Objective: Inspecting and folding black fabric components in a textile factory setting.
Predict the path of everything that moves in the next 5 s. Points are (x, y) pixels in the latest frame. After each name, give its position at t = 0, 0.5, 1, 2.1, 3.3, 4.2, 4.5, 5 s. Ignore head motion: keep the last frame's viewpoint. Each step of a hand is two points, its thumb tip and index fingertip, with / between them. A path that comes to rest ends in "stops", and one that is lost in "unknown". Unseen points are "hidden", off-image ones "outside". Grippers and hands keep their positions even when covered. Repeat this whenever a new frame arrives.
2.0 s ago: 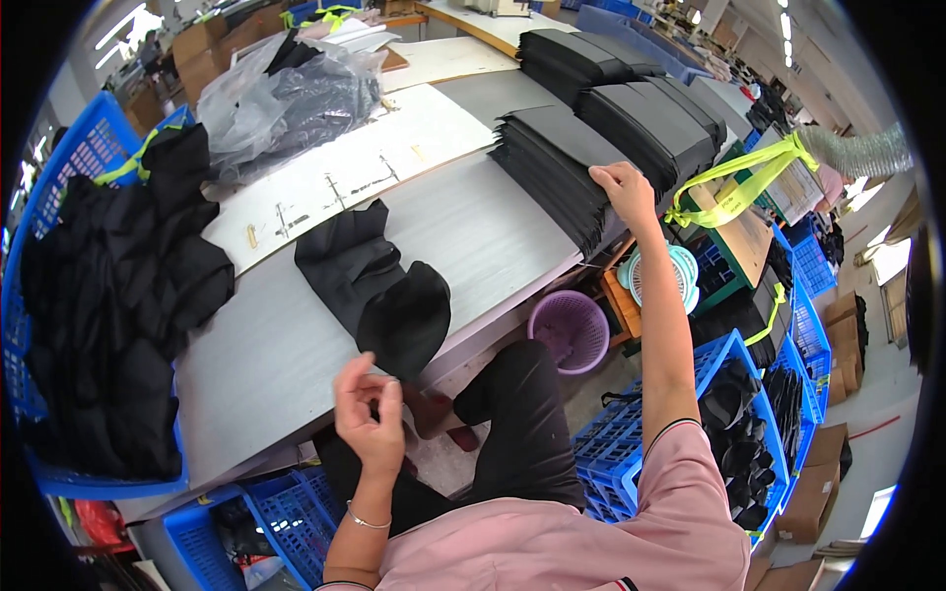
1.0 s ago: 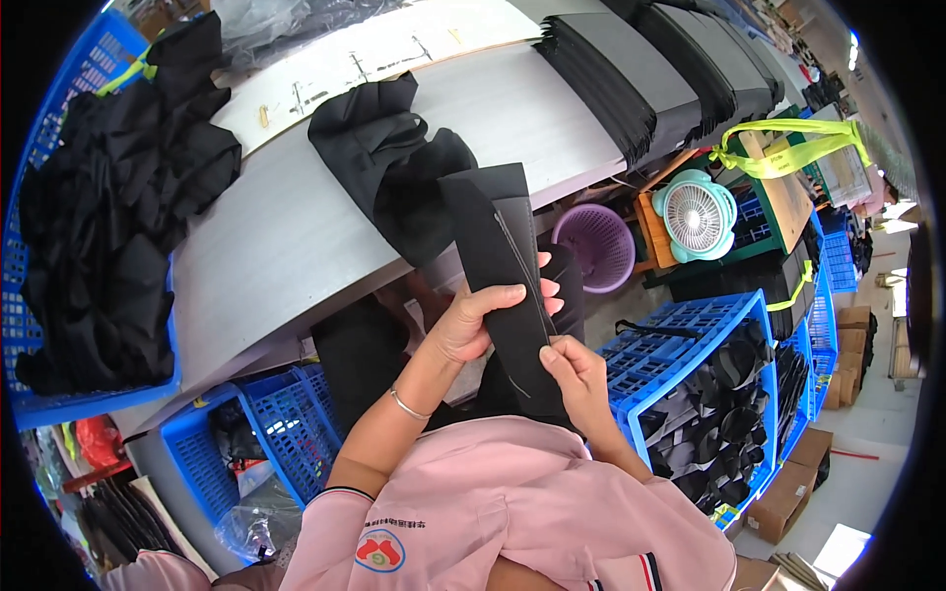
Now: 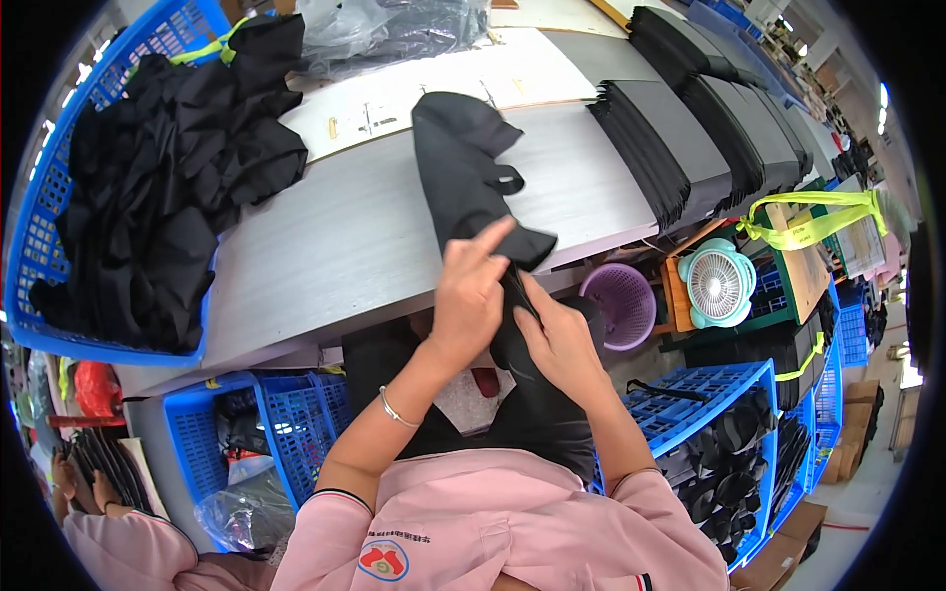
black fabric sleeve with loop: (470, 177) (538, 221) (539, 223) (498, 224) (479, 265) (470, 357) (470, 328) (474, 349)
grey stiffener panel: (513, 303) (527, 337) hidden hidden hidden hidden hidden hidden
left hand: (491, 279)/(503, 265) (499, 341)/(488, 278) (510, 313)/(517, 261) (464, 314)/(457, 282) (417, 349)/(421, 339) (456, 367)/(463, 344) (418, 355)/(426, 341) (402, 356)/(414, 344)
right hand: (523, 319)/(522, 285) (551, 258)/(542, 244) (550, 260)/(535, 244) (486, 296)/(487, 269) (461, 352)/(460, 338) (500, 367)/(508, 367) (560, 331)/(555, 310) (560, 342)/(542, 334)

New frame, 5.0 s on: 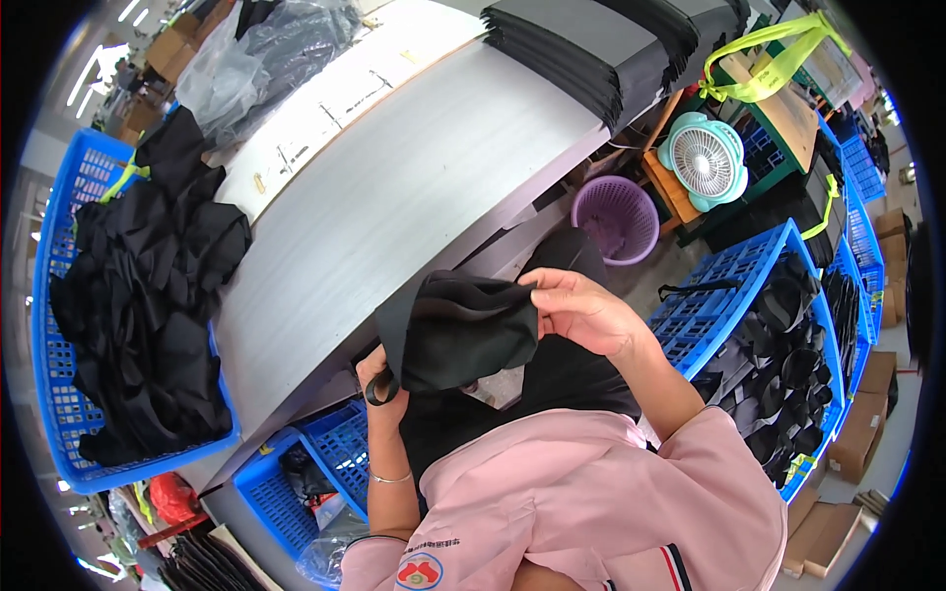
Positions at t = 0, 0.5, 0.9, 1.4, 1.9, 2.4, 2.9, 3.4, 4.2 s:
black fabric sleeve with loop: (455, 332) (441, 323) (461, 316) (421, 300) (408, 292) (423, 224) (411, 229) (412, 251) (421, 249)
left hand: (402, 361)/(408, 346) (394, 360)/(399, 335) (432, 324)/(432, 318) (394, 317)/(393, 317) (371, 297)/(376, 293) (385, 349)/(392, 333) (387, 325)/(397, 317) (403, 342)/(413, 339) (421, 352)/(432, 356)
right hand: (535, 293)/(517, 290) (515, 316)/(528, 316) (515, 202)/(522, 187) (451, 202)/(448, 181) (434, 193)/(449, 194) (459, 131)/(471, 141) (461, 133)/(468, 143) (446, 151)/(462, 151) (446, 149)/(465, 153)

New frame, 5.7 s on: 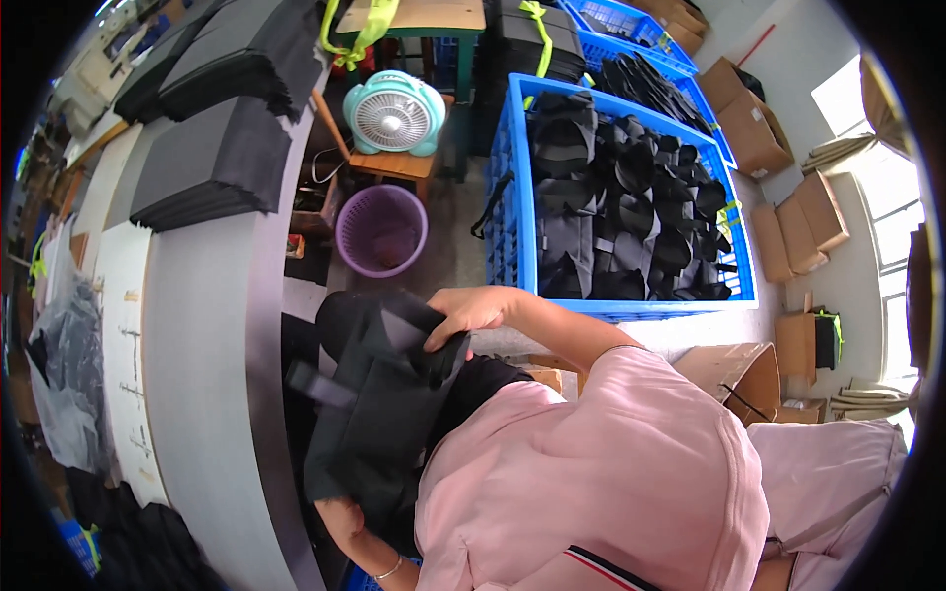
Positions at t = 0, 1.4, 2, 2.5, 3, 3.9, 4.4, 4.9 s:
black fabric sleeve with loop: hidden (166, 534) (191, 494) (205, 459) (255, 422) (234, 447) (229, 420) (195, 524)
left hand: (336, 471)/(316, 449) (200, 543)/(188, 541) (220, 537)/(216, 530) (241, 474)/(213, 473) (320, 432)/(309, 429) (291, 482)/(296, 477) (192, 479)/(193, 466) (172, 559)/(174, 547)
right hand: (433, 348)/(421, 346) (375, 402)/(362, 408) (264, 488)/(213, 442) (244, 467)/(227, 475) (288, 423)/(265, 408) (245, 448)/(252, 448) (276, 442)/(277, 445) (398, 496)/(393, 494)

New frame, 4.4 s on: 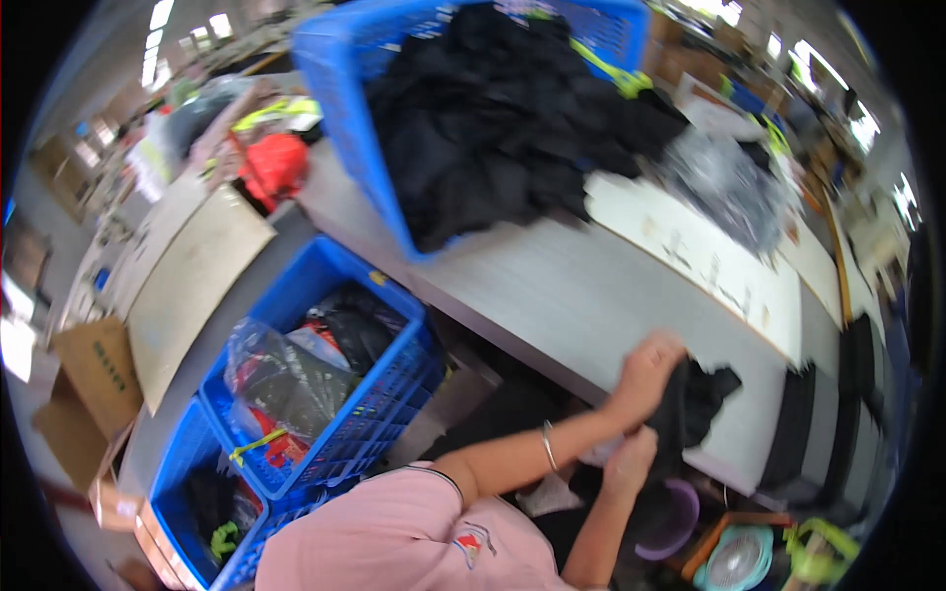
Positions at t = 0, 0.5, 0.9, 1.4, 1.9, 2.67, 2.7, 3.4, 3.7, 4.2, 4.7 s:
black fabric sleeve with loop: (683, 414) (623, 284) (645, 453) (607, 467) (591, 480) (618, 460) (609, 460) (539, 476) (554, 480) (581, 459) (649, 369)
left hand: (676, 350)/(677, 352) (624, 233)/(627, 244) (691, 434)/(680, 441) (677, 404)/(668, 401) (618, 492)/(644, 463) (700, 478)/(705, 463) (691, 472)/(697, 458) (626, 427)/(642, 417) (598, 497)/(615, 478) (610, 468)/(625, 453) (622, 365)/(633, 360)
right hand: (634, 428)/(631, 427) (548, 517)/(555, 518) (656, 445)/(692, 436) (662, 497)/(645, 489) (654, 453)/(635, 461) (630, 497)/(623, 490) (639, 512)/(634, 504) (572, 541)/(569, 541) (652, 485)/(640, 486) (636, 475)/(669, 461) (716, 422)/(717, 422)

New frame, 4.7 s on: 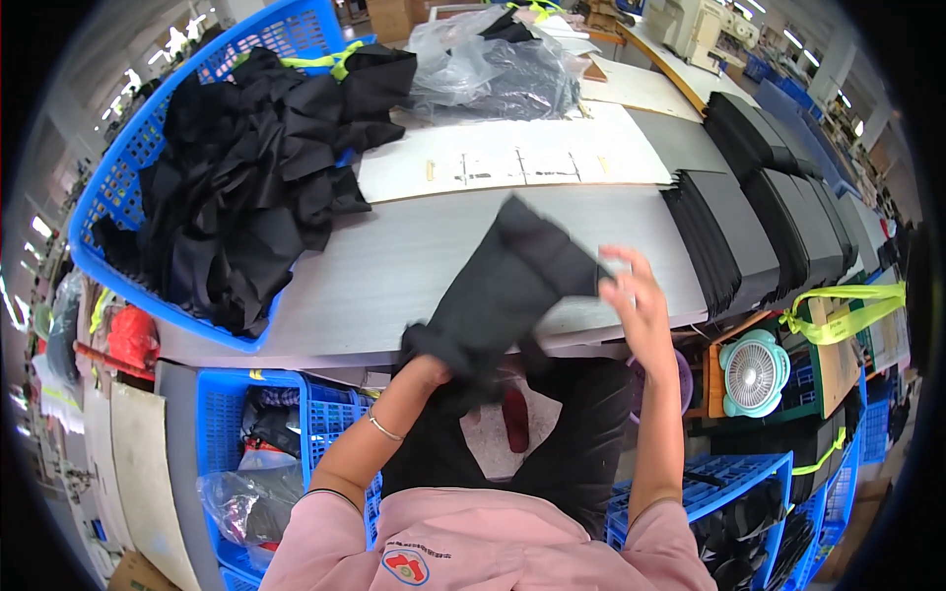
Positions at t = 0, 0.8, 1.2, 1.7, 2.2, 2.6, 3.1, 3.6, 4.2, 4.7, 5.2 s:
black fabric sleeve with loop: (503, 295) (536, 269) (535, 257) (539, 262) (548, 253) (539, 242) (542, 232) stops
grey stiffener panel: hidden hidden hidden hidden hidden hidden (736, 219) (736, 215) (618, 327) (594, 342) (563, 362)
left hand: (474, 310)/(487, 296) (506, 288)/(509, 276) (532, 297)/(531, 294) (508, 300)/(517, 285) (486, 274)/(498, 265) (486, 289)/(478, 259) (495, 292)/(480, 261) (480, 287)/(484, 267) (583, 367)/(606, 366) (585, 357)/(609, 343) (576, 370)/(585, 366)
right hand: (598, 301)/(601, 298) (585, 370)/(583, 347) (565, 301)/(582, 284) (582, 298)/(557, 291) (591, 295)/(602, 284) (579, 310)/(593, 269) (706, 245)/(727, 229) (724, 246)/(724, 240) (597, 399)/(608, 369) (587, 434)/(600, 421) (565, 426)/(594, 394)

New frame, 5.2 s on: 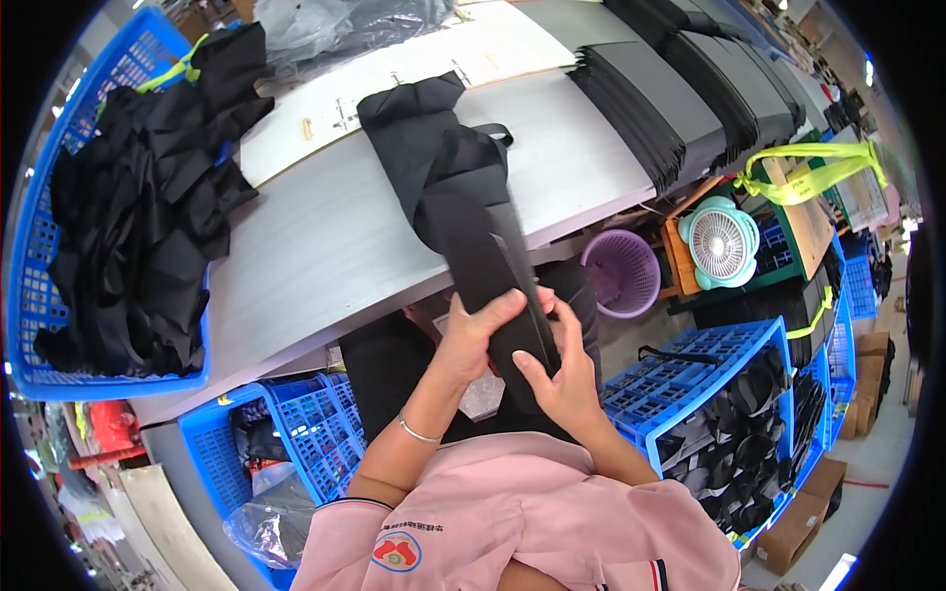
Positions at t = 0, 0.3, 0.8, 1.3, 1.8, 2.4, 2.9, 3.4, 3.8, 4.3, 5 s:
black fabric sleeve with loop: (432, 151) (432, 151) (498, 175) (532, 194) (528, 195) (525, 191) (485, 188) (498, 205) (497, 246) (489, 308) (488, 323)
left hand: (513, 291)/(525, 282) (433, 230)/(420, 200) (510, 284)/(543, 259) (523, 307)/(491, 238) (509, 307)/(527, 251) (486, 306)/(481, 253) (454, 306)/(464, 292) (498, 324)/(498, 303) (457, 337)/(461, 311) (456, 323)/(462, 306) (492, 335)/(487, 318)
right hand: (524, 354)/(547, 310) (534, 325)/(541, 283) (504, 253)/(508, 241) (554, 229)/(529, 212) (552, 236)/(532, 220) (545, 239)/(525, 220) (476, 282)/(470, 259) (478, 304)/(472, 286) (485, 346)/(481, 320) (553, 303)/(560, 282) (522, 317)/(536, 308)

